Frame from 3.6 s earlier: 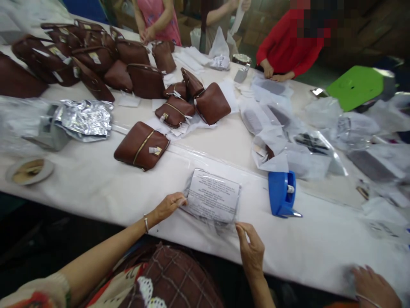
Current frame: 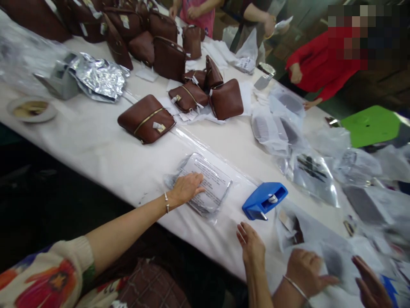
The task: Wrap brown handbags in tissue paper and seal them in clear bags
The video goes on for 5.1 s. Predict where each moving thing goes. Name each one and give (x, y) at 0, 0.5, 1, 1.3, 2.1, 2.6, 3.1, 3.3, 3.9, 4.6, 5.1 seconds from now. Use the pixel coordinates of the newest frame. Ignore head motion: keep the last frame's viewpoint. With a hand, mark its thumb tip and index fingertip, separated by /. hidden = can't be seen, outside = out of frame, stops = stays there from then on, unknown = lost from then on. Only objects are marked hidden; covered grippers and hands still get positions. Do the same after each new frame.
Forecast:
wrapped handbag in clear printed bag: (205, 184) (205, 184) (199, 184) (203, 184) (203, 184) (203, 184) (203, 184) (203, 184) (193, 183) (194, 186) (193, 188)
left hand: (203, 190)/(200, 183) (204, 190)/(202, 182) (204, 191)/(202, 183) (204, 192)/(202, 183) (203, 189)/(200, 183) (203, 190)/(200, 183) (205, 192)/(201, 183) (200, 189)/(200, 186) (175, 166)/(176, 174) (181, 168)/(181, 171) (182, 170)/(181, 174)
right hand: (246, 217)/(243, 219) (211, 202)/(210, 204) (215, 191)/(218, 182) (216, 193)/(221, 166) (270, 208)/(269, 212) (272, 212)/(272, 216) unknown

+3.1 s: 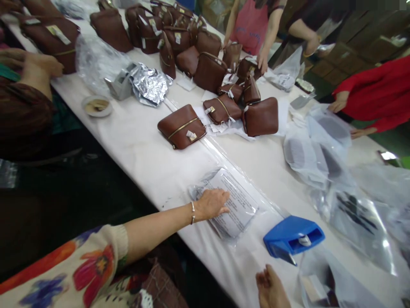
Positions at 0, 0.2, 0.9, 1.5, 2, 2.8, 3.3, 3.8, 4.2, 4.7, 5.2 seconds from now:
wrapped handbag in clear printed bag: (229, 204) (229, 204) (220, 198) (218, 201) (218, 203) (220, 201) (225, 199) (231, 201) (230, 200) stops
left hand: (229, 210)/(225, 199) (225, 206)/(224, 202) (203, 176)/(201, 183) (206, 178)/(204, 180) (206, 180)/(204, 183) (205, 179)/(204, 177) (212, 185)/(212, 187) (223, 215)/(233, 211) (232, 216)/(232, 213) (231, 216)/(233, 212) (234, 213)/(232, 211)

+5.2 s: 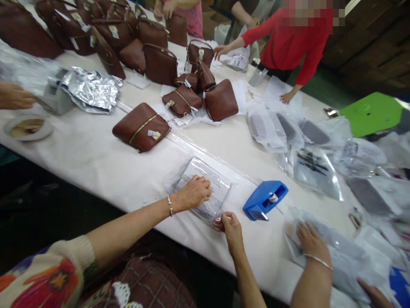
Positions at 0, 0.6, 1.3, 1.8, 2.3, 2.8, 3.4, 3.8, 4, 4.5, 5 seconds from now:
wrapped handbag in clear printed bag: (204, 189) (204, 189) (204, 189) (204, 189) (204, 189) (201, 189) (200, 189) (218, 167) (210, 171) (210, 170) (211, 168)
left hand: (209, 198)/(207, 197) (209, 196)/(214, 180) (208, 197)/(214, 173) (209, 196)/(214, 174) (209, 190)/(214, 175) (210, 195)/(213, 174) (195, 163)/(194, 155) (190, 144)/(198, 149) (186, 166)/(191, 164) (197, 159)/(199, 152) (197, 152)/(197, 155)
right hand: (222, 211)/(221, 216) (268, 208)/(268, 212) (265, 222)/(266, 226) (236, 223)/(240, 229) (212, 198)/(212, 200) (213, 190)/(217, 173) (241, 183)/(238, 188) (249, 178)/(241, 178) (230, 196)/(231, 196) (213, 178)/(221, 171) (210, 160)/(209, 163)

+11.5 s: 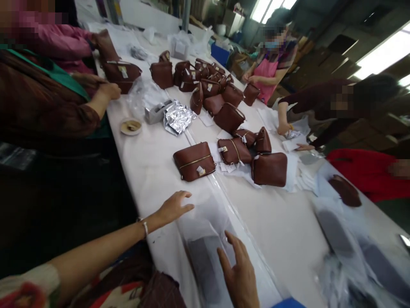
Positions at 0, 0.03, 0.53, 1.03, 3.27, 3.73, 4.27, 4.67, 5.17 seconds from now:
tissue-wrapped handbag: (208, 252) (208, 252) (209, 252) (206, 247) hidden hidden (211, 243) stops
clear plastic bag with printed text: hidden hidden hidden hidden (337, 277) (339, 284) (354, 280) (293, 217) (265, 221)
left hand: (192, 205)/(191, 199) (194, 207)/(193, 200) (193, 242)/(191, 241) (202, 218)/(204, 219) unknown
right hand: (221, 249)/(226, 231) (219, 247)/(224, 229) (214, 230)/(202, 222) (216, 238)/(211, 225) (334, 300)/(341, 307) outside (335, 271)/(335, 281) (267, 207)/(263, 208) (251, 240)/(254, 229)

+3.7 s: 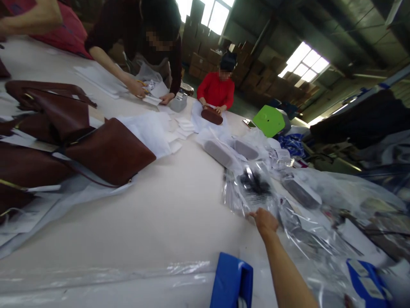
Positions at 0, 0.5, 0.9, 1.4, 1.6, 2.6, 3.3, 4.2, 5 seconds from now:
clear plastic bag with printed text: (238, 195) (237, 201) (154, 216) (145, 244) (149, 249) (82, 280) (82, 280) (82, 280) hidden
right hand: (253, 211)/(257, 215) (229, 198)/(233, 206) (110, 248)/(116, 245) (148, 289)/(152, 256) (158, 274)/(159, 254) unknown

